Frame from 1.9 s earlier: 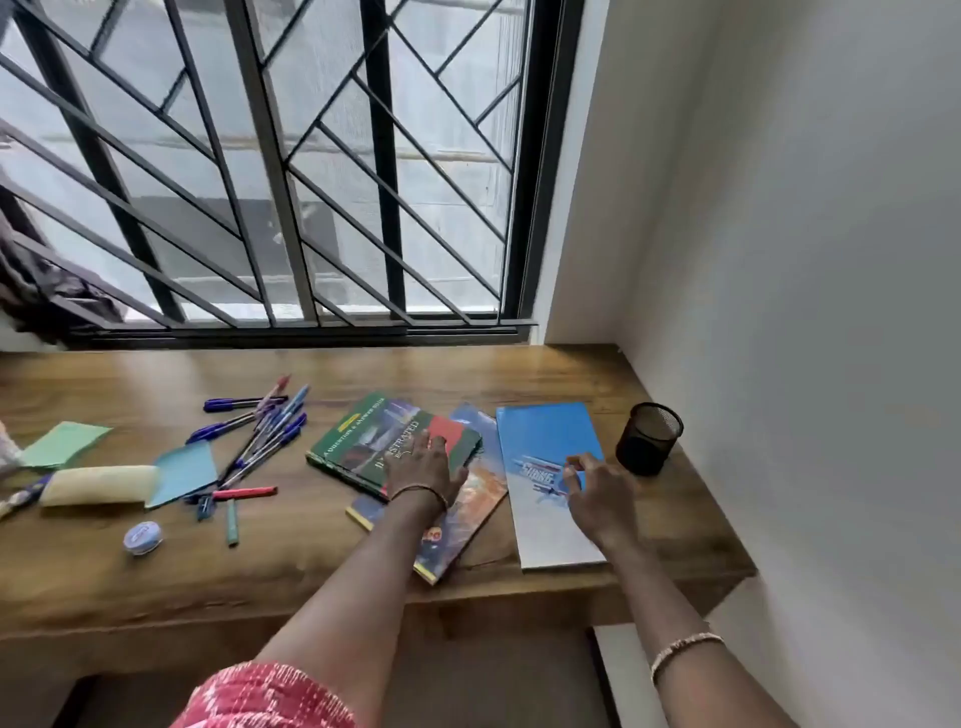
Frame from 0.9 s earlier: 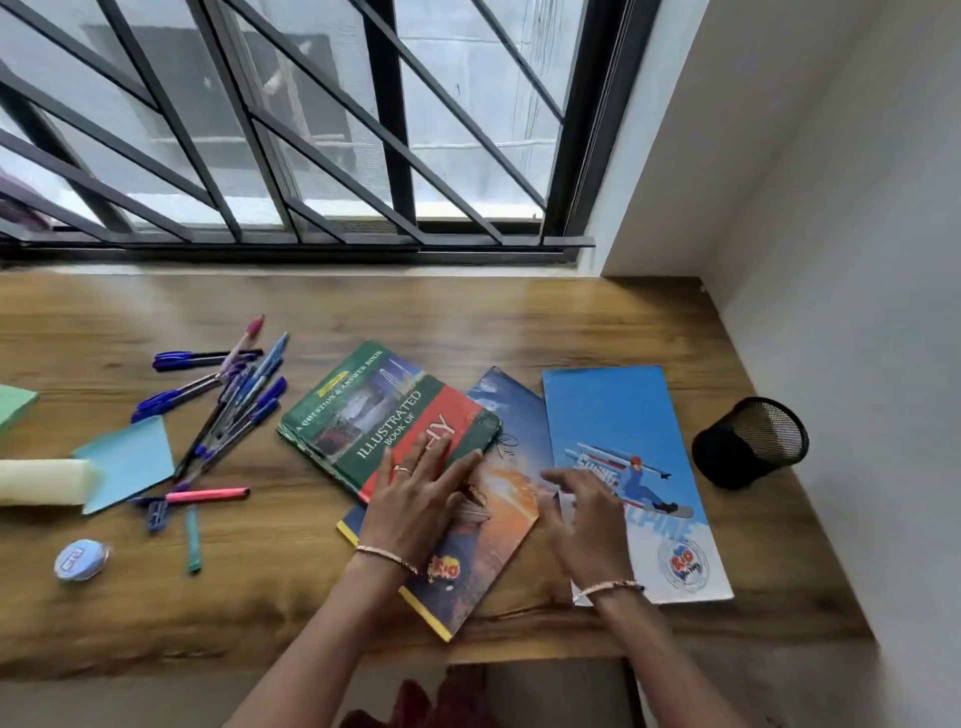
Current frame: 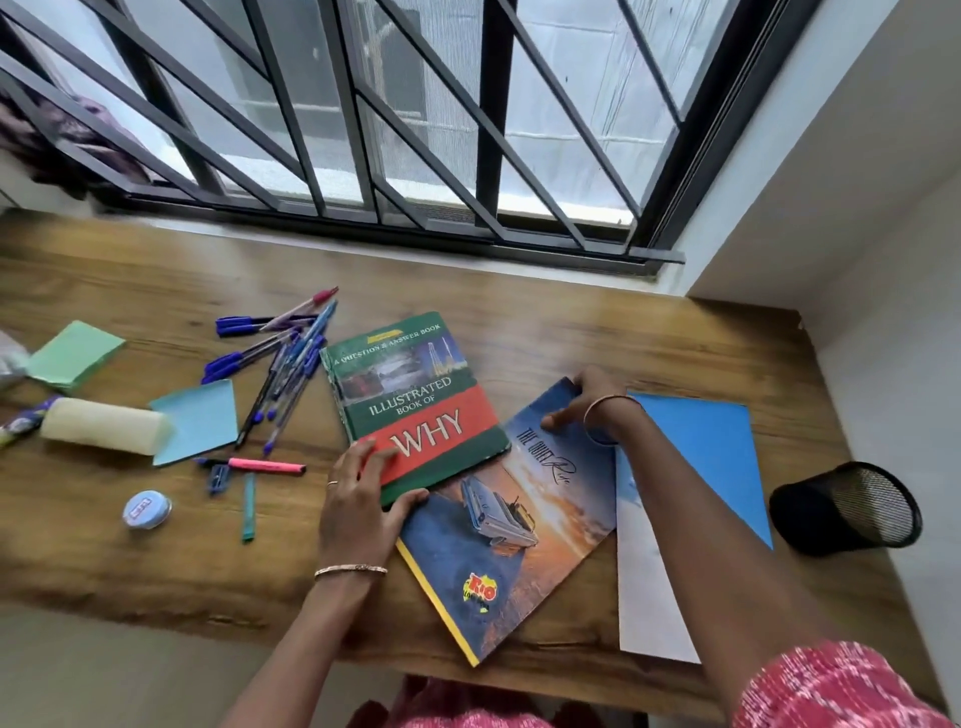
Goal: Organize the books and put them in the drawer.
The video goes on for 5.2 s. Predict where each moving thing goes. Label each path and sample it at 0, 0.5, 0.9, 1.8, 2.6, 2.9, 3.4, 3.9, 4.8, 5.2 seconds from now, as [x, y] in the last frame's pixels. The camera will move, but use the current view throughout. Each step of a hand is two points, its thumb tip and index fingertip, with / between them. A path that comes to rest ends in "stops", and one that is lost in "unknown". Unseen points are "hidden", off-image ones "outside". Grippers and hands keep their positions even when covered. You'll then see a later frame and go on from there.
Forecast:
green and red WHY book: [414, 408] [402, 390] [396, 393] [396, 393] [396, 393] [396, 393] [396, 393] [405, 403] [673, 518] [672, 518]
notebook with sunset and car cover: [514, 513] [509, 520] [502, 510] [709, 539] [682, 520] [698, 656] stops
left hand: [423, 496]/[394, 457] [396, 478]/[377, 444] [453, 433]/[455, 458] [657, 532]/[627, 523] [616, 520]/[605, 488] [501, 500]/[496, 481] [328, 431]/[327, 429] [351, 425]/[340, 444] [615, 551]/[595, 543] [598, 576]/[600, 556]
right hand: [538, 428]/[569, 410] [558, 433]/[577, 409] [545, 400]/[560, 375] [741, 558]/[757, 545] [714, 537]/[734, 531] [675, 521]/[682, 503] [459, 426]/[462, 427] [450, 425]/[462, 435] [746, 577]/[758, 570] [747, 581]/[767, 576]

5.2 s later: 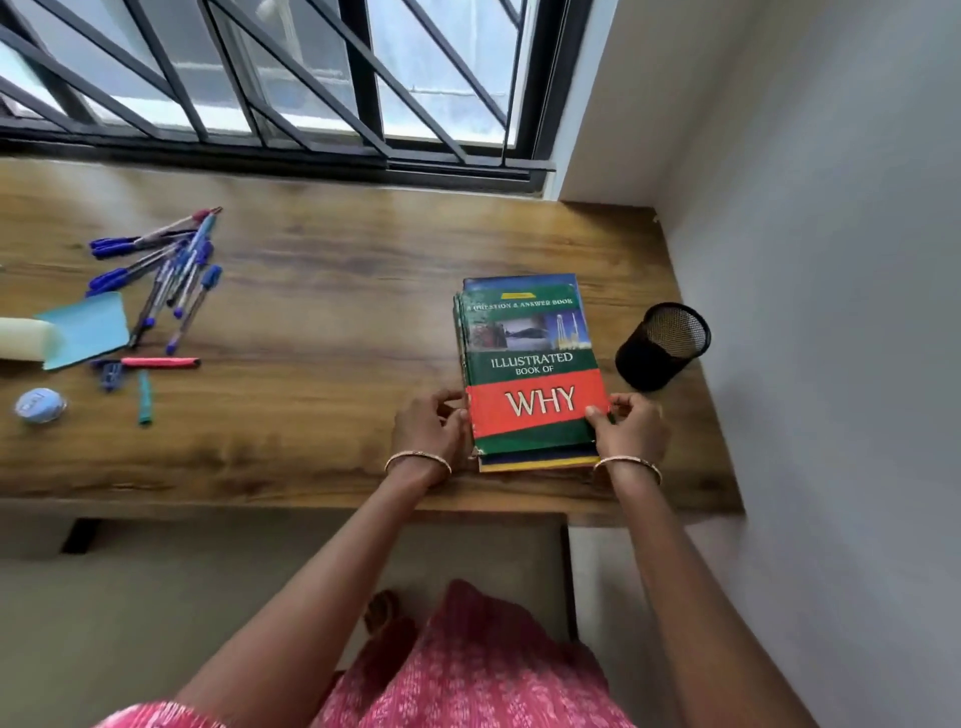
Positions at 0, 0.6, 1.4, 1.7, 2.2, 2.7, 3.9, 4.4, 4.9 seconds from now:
green and red WHY book: [532, 371] [533, 367] [533, 367] [533, 367] [533, 367] [533, 367] [529, 370] [530, 367] [527, 420]
notebook with sunset and car cover: [538, 461] [538, 461] [538, 461] [538, 461] [538, 461] [538, 461] [542, 459] [539, 456] [546, 531]
wooden desk drawer: [541, 518] [541, 518] [456, 502] [460, 548] [447, 648] [401, 670] stops
left hand: [462, 414]/[466, 401] [379, 579]/[393, 580] [308, 523]/[358, 511] [296, 584]/[350, 573] outside outside [478, 399]/[479, 411] [471, 369]/[475, 395] [457, 418]/[486, 448]
right hand: [587, 408]/[604, 404] [502, 582]/[487, 590] [489, 522]/[473, 510] [488, 583]/[471, 572] outside/[465, 727] outside [596, 404]/[602, 409] [573, 381]/[588, 404] [571, 464]/[575, 453]

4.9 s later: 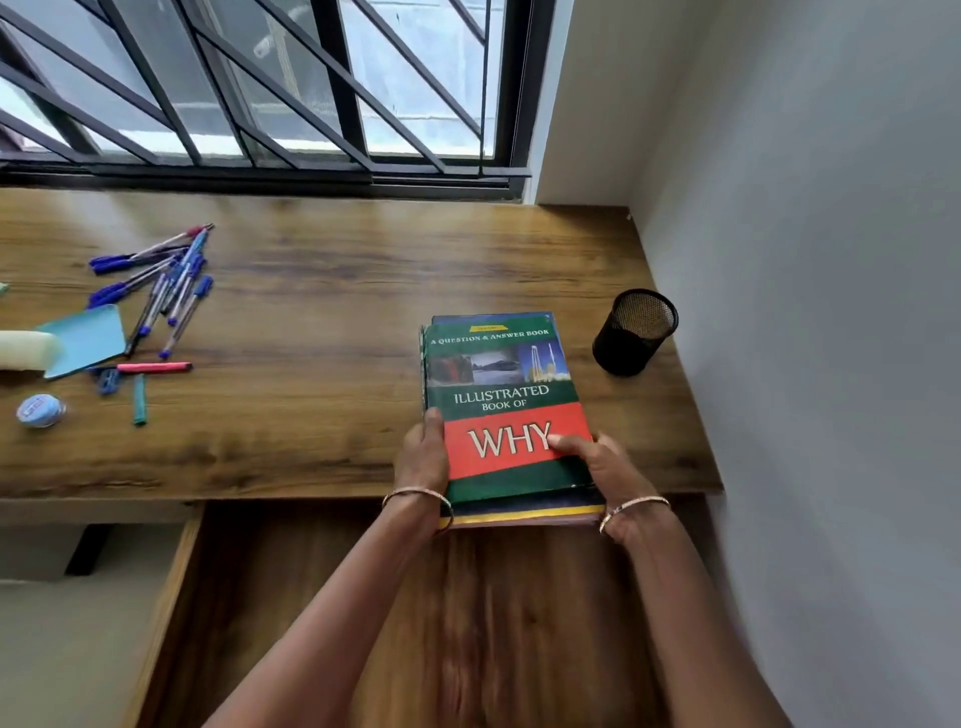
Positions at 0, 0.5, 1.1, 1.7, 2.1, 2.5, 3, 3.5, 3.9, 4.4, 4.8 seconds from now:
green and red WHY book: [505, 405] [537, 567] [548, 600] [545, 566] [550, 561] [557, 551] [566, 542] [579, 510] [579, 510] [579, 510] hidden
notebook with sunset and car cover: [526, 510] outside outside [548, 679] [568, 681] [560, 663] [546, 666] [562, 672] [562, 672] [562, 672] hidden
wooden desk drawer: [451, 623] [451, 623] [451, 623] [451, 623] [451, 623] [451, 623] [451, 623] [451, 623] [437, 612] [439, 545] [437, 513]
left hand: [434, 403]/[464, 432] [446, 619]/[458, 618] [477, 626]/[480, 645] [496, 590]/[488, 569] [534, 697]/[490, 603] [518, 651]/[494, 578] [514, 673]/[495, 615] outside outside [371, 624]/[344, 600] [401, 550]/[351, 512]
right hand: [545, 442]/[551, 434] [580, 608]/[592, 609] [590, 640]/[590, 670] [594, 568]/[609, 578] [570, 709]/[641, 629] [635, 670]/[637, 649] [574, 669]/[578, 650] outside outside [484, 627]/[495, 595] [468, 547]/[475, 516]

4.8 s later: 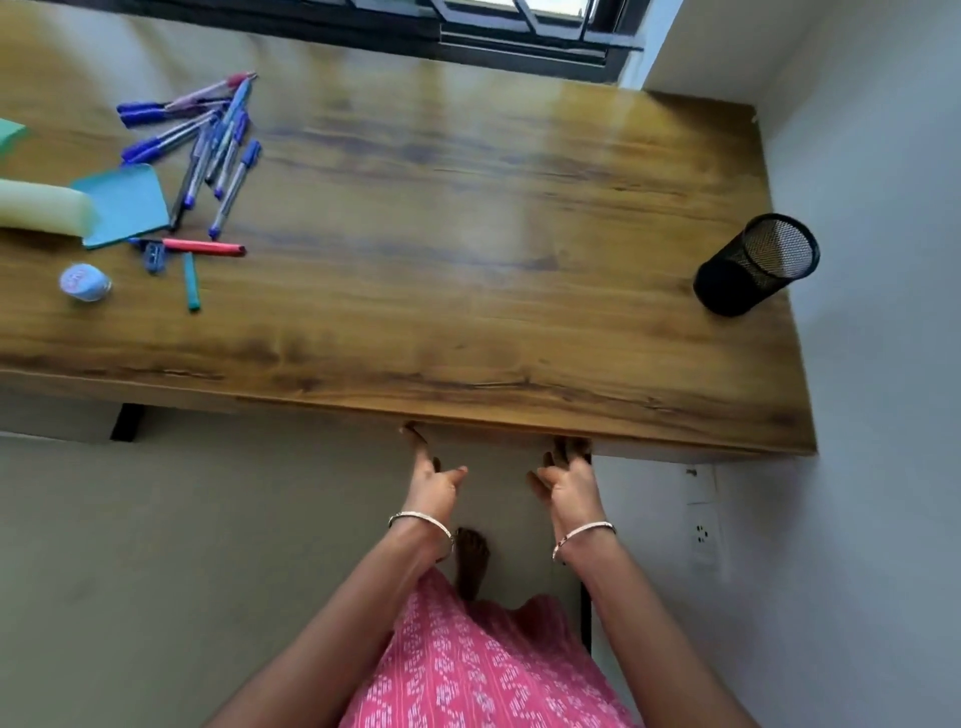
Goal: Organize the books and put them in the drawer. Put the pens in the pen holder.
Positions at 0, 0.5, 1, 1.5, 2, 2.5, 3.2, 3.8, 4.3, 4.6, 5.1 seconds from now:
wooden desk drawer: [488, 432] [455, 422] [455, 422] hidden hidden hidden hidden hidden hidden hidden hidden
pink pen with dark cap: [195, 246] [195, 246] [195, 246] [195, 246] [188, 244] [283, 198] [475, 208] [889, 194] [791, 214] [717, 203] [657, 221]
black pen with blue cap: [188, 185] [188, 185] [188, 185] [188, 185] [188, 185] [192, 196] [404, 199] [755, 157] [736, 192] [665, 180] [625, 202]
left hand: [466, 471]/[413, 426] [432, 473]/[420, 437] [276, 395]/[290, 384] [145, 304]/[161, 297] [140, 160]/[157, 164] [195, 152]/[185, 163] [404, 183]/[405, 176] [764, 153]/[762, 144] [737, 186]/[745, 178] [672, 185]/[680, 175] [637, 219]/[635, 192]
right hand: [535, 476]/[542, 446] [552, 458]/[548, 459] [396, 397]/[381, 396] [224, 283]/[226, 275] [182, 236]/[200, 243] [281, 206]/[285, 202] [461, 204]/[476, 207] [889, 189]/[890, 200] [785, 208]/[790, 212] [714, 201]/[724, 196] [659, 227]/[676, 212]

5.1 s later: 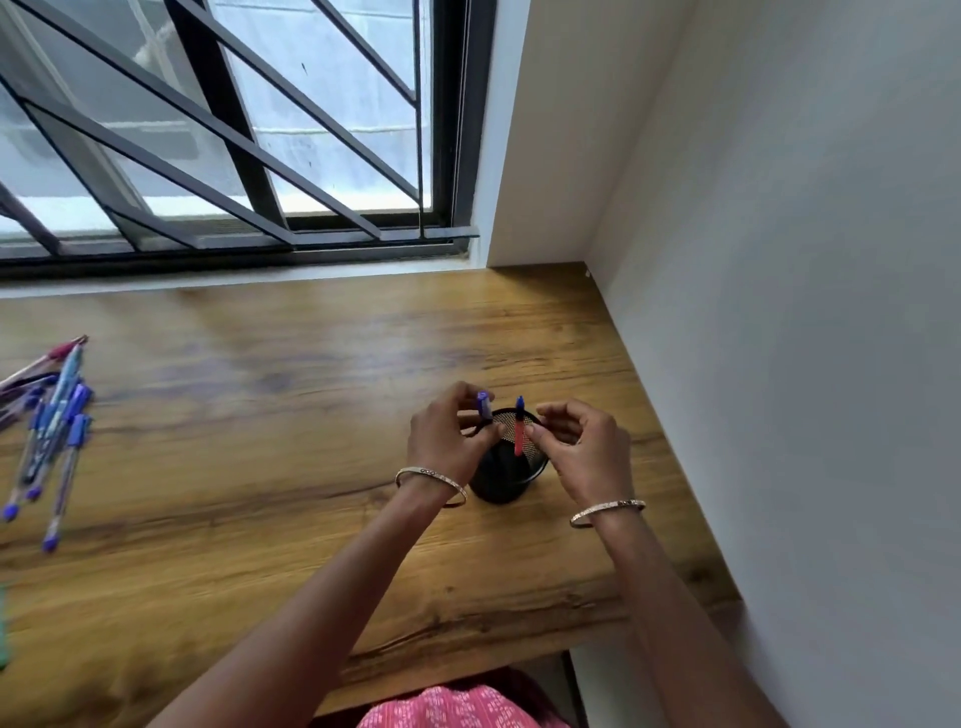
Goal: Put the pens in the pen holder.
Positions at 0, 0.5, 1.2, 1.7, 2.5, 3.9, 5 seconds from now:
pink pen with dark cap: [520, 428] hidden hidden hidden hidden [503, 442] [503, 442]
black pen with blue cap: [486, 413] [471, 425] [471, 425] [471, 425] hidden hidden hidden
clear pen with blue cap: [66, 480] [66, 480] [66, 480] [83, 473] [355, 389] [497, 416] [497, 416]
clear pen with dark blue cap: [26, 462] [26, 462] [26, 462] [31, 461] [297, 435] hidden hidden
slim dark pen: hidden hidden hidden hidden [18, 437] [18, 437] outside
left hand: [502, 428]/[493, 403] [410, 423]/[388, 412] outside [16, 443]/[5, 457] [278, 439]/[276, 416] [183, 442]/[181, 444] [20, 457]/[1, 485]
right hand: [524, 430]/[536, 411] [474, 397]/[474, 387] [69, 480]/[78, 479] [60, 476]/[96, 471] [338, 397]/[351, 397] [283, 430]/[284, 431] [50, 429]/[73, 427]

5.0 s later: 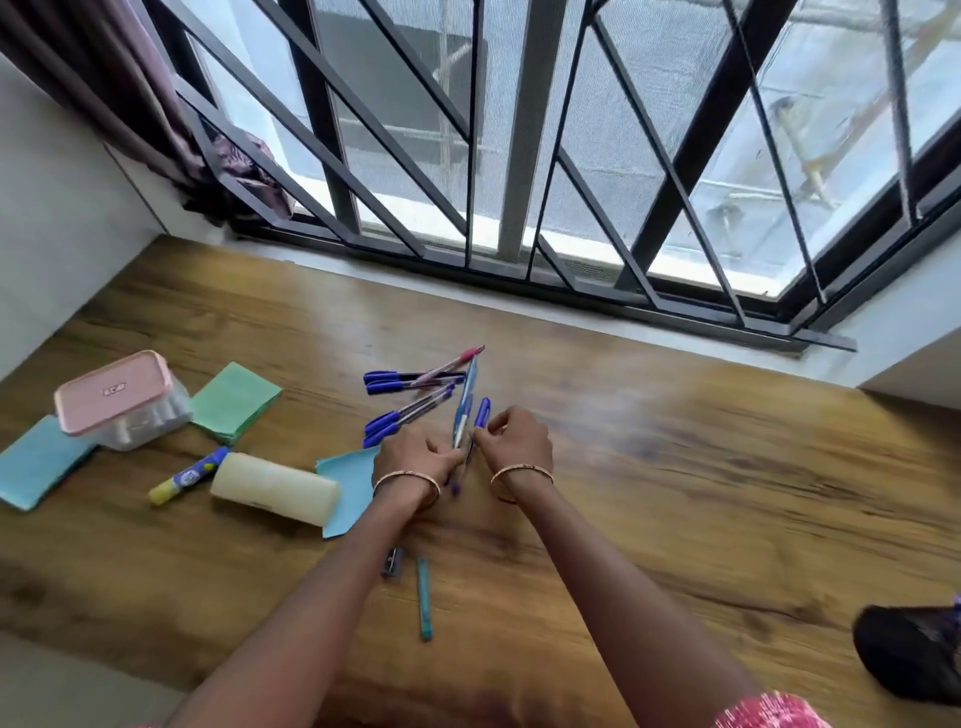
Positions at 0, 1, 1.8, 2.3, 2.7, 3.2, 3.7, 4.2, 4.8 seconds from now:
slim dark pen: [455, 458] [729, 497] outside hidden hidden hidden hidden hidden hidden
clear pen with violet-blue cap: [473, 438] [927, 555] outside outside stops
blue-capped ballpoint pen: [405, 411] [405, 411] [405, 411] [405, 411] [405, 411] [405, 411] [373, 421] [390, 385] [723, 513]
blue-capped ballpoint pen: [410, 420] [410, 420] [410, 420] [410, 420] [410, 420] [410, 420] [392, 425] [427, 408] [851, 545]
left hand: [461, 450]/[444, 469] [732, 503]/[737, 503] outside [742, 524]/[737, 521] [493, 464]/[492, 462] [395, 429]/[373, 407] [383, 432]/[373, 411] [404, 400]/[400, 392] [706, 467]/[703, 457]
right hand: [476, 431]/[485, 432] [917, 546]/[931, 538] outside [958, 568]/outside [612, 495]/[620, 498] [460, 423]/[446, 405] [403, 408]/[404, 407] [431, 421]/[433, 412] [821, 522]/[821, 518]

